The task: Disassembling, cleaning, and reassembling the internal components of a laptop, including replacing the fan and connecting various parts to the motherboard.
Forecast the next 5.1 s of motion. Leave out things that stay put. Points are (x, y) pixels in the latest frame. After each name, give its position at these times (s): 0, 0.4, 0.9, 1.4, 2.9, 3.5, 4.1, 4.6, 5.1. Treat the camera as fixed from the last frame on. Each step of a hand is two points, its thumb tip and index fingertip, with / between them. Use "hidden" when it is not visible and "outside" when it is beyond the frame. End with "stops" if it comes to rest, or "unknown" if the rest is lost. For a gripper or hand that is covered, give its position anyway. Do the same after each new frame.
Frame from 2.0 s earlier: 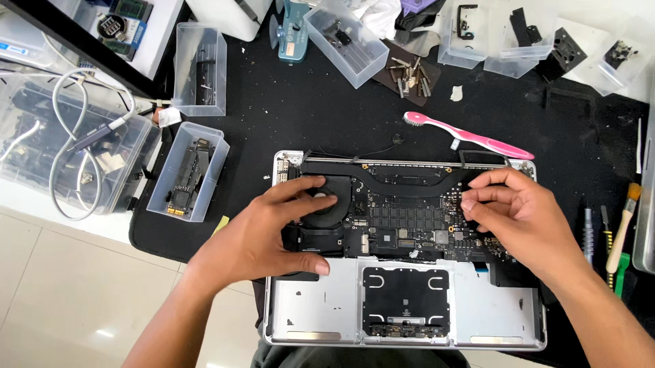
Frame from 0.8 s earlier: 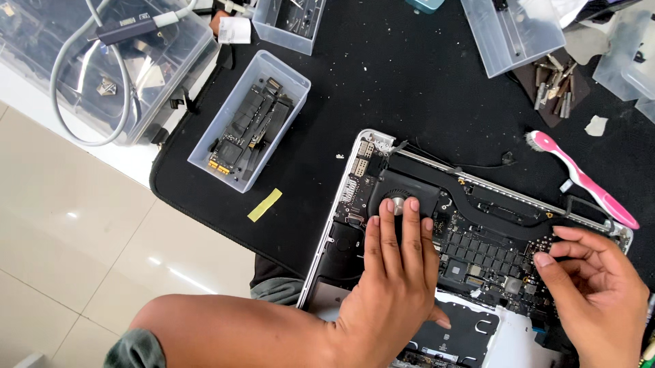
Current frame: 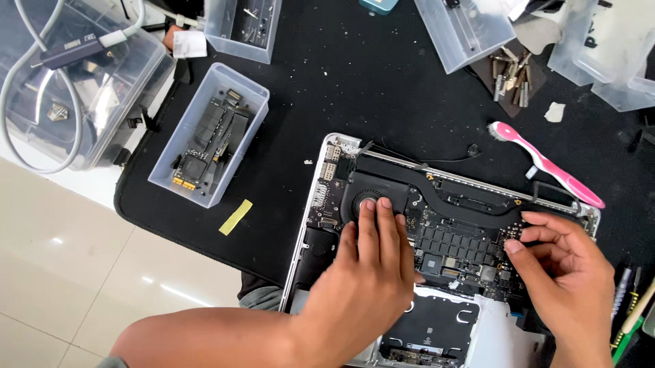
left hand: (422, 267)/(398, 218) (373, 230)/(366, 185) (380, 237)/(366, 199) (362, 233)/(371, 216) (362, 235)/(370, 222) (378, 232)/(369, 206) (374, 243)/(367, 205) (361, 230)/(365, 204) (356, 228)/(353, 220)
right hand: (510, 243)/(525, 216) (514, 243)/(530, 217) (523, 248)/(541, 219) (491, 244)/(520, 205) (459, 238)/(427, 197) (548, 274)/(563, 213) (551, 258)/(567, 201) (511, 252)/(531, 221) (512, 243)/(529, 220)

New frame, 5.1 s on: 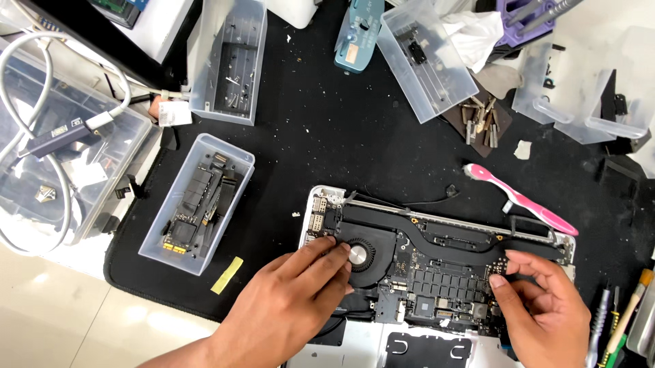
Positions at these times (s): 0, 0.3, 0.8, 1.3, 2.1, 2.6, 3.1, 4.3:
left hand: (346, 283)/(343, 275) (338, 281)/(346, 273) (347, 285)/(345, 274) (351, 280)/(348, 273) (374, 278)/(377, 232) (377, 268)/(380, 227) (341, 276)/(350, 252) (346, 290)/(330, 256)
right hand: (497, 278)/(511, 255) (494, 278)/(511, 255) (495, 281)/(512, 257) (494, 280)/(508, 257) (495, 279)/(504, 253) (492, 277)/(504, 248) (493, 275)/(506, 254) (411, 246)/(411, 232)

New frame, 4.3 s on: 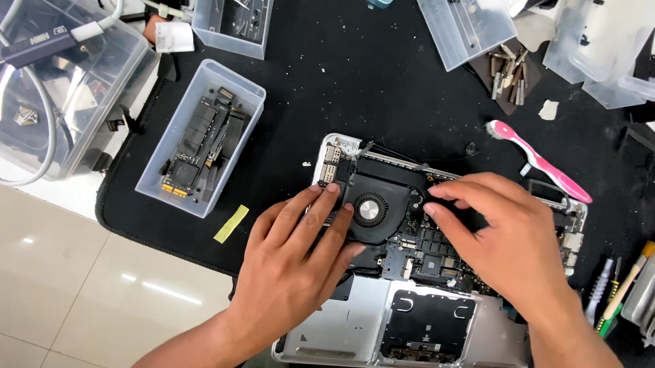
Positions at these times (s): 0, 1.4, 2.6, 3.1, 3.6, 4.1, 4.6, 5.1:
black laptop cooling fan: (372, 210) (392, 213) (471, 114) stops
black laptop cooling fan: hidden hidden hidden hidden (580, 317) (559, 324) (578, 321) (581, 316)
laptop motherboard with black heat pipe: (440, 243) (440, 243) (440, 243) (452, 230) (435, 220) stops
left hand: (364, 245)/(349, 210) (355, 246)/(347, 216) (421, 289)/(415, 228) (408, 274)/(410, 212) (454, 294)/(465, 227) (503, 363)/(523, 311) (474, 342)/(496, 287) (358, 292)/(364, 259)
right hand: (431, 205)/(432, 190) (453, 207)/(457, 199) (608, 305)/(616, 279) (591, 293)/(609, 266) (552, 350)/(596, 292) (548, 356)/(566, 306) (595, 360)/(585, 309) (508, 300)/(531, 248)

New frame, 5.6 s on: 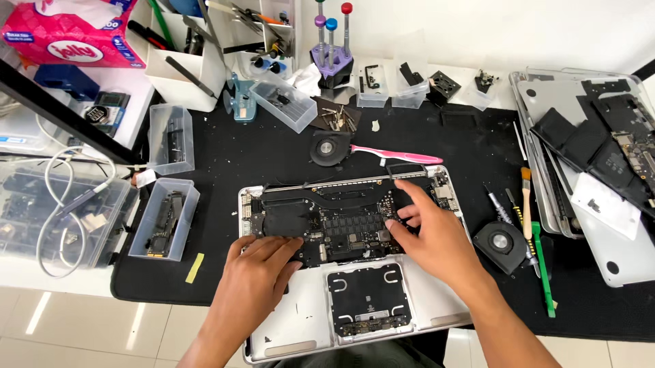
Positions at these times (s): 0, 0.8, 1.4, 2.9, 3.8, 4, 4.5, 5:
laptop motherboard with black heat pipe: (350, 223) (351, 224) (345, 226) (333, 228) (331, 228) (326, 229) stops
left hand: (295, 263)/(298, 243) (293, 254)/(304, 244) (257, 232)/(260, 226) (287, 225)/(282, 227) (298, 219)/(294, 223) (294, 220)/(297, 218) (299, 214)/(293, 216) (303, 220)/(303, 216)
right hand: (391, 225)/(395, 183) (386, 222)/(386, 196) (389, 216)/(390, 196) (405, 219)/(398, 196) (447, 176)/(443, 165) (444, 179)/(445, 167) (448, 176)/(448, 172) (448, 179)/(450, 173)

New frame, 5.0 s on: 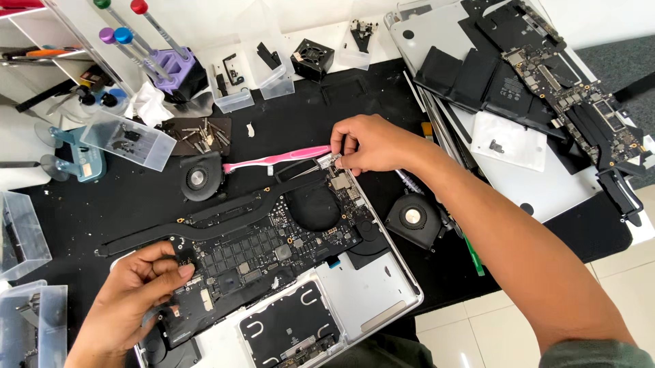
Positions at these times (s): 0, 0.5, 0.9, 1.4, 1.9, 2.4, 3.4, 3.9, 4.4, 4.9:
laptop motherboard with black heat pipe: (237, 254) (239, 259) (241, 255) (241, 252) (244, 258) (247, 259) (248, 259) (247, 262) (248, 273) (247, 273)
left hand: (192, 270)/(193, 265) (196, 279)/(189, 280) (194, 273)/(199, 263) (192, 269)/(184, 267) (197, 274)/(182, 282) (203, 278)/(203, 276) (204, 276)/(211, 267) (201, 285)/(210, 278) (200, 299)/(187, 302) (200, 297)/(192, 304)
right hand: (340, 166)/(339, 160) (338, 165)/(339, 159) (365, 207)/(356, 195) (374, 240)/(367, 221) (372, 200)/(362, 180) (341, 155)/(334, 147) (335, 161)/(331, 157) (333, 161)/(333, 154) (336, 161)/(333, 156) (341, 157)/(323, 158)

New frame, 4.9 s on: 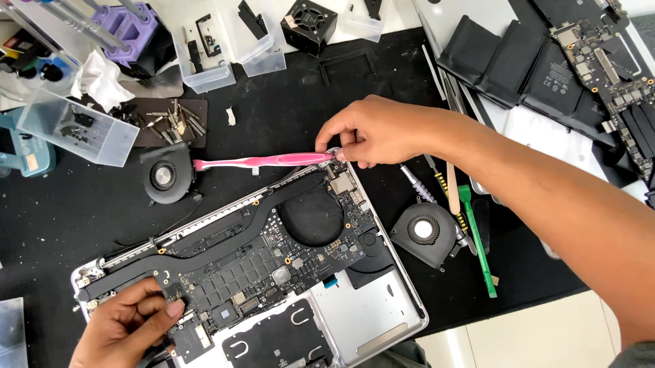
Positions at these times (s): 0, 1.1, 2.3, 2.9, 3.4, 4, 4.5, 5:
pink and white toothbrush: (265, 160) (259, 147) stops
left hand: (179, 307)/(170, 315) (180, 299)/(168, 315) (184, 299)/(159, 324) (184, 302)/(164, 322) (190, 296)/(162, 321) (189, 293)/(163, 318) (192, 296)/(164, 320) (195, 296)/(159, 321)
right hand: (343, 157)/(321, 155) (346, 166)/(344, 158) (353, 170)/(338, 167) (350, 181)/(342, 172) (349, 181)/(340, 171) (360, 207)/(334, 169) (365, 216)/(333, 171) (367, 241)/(321, 169)

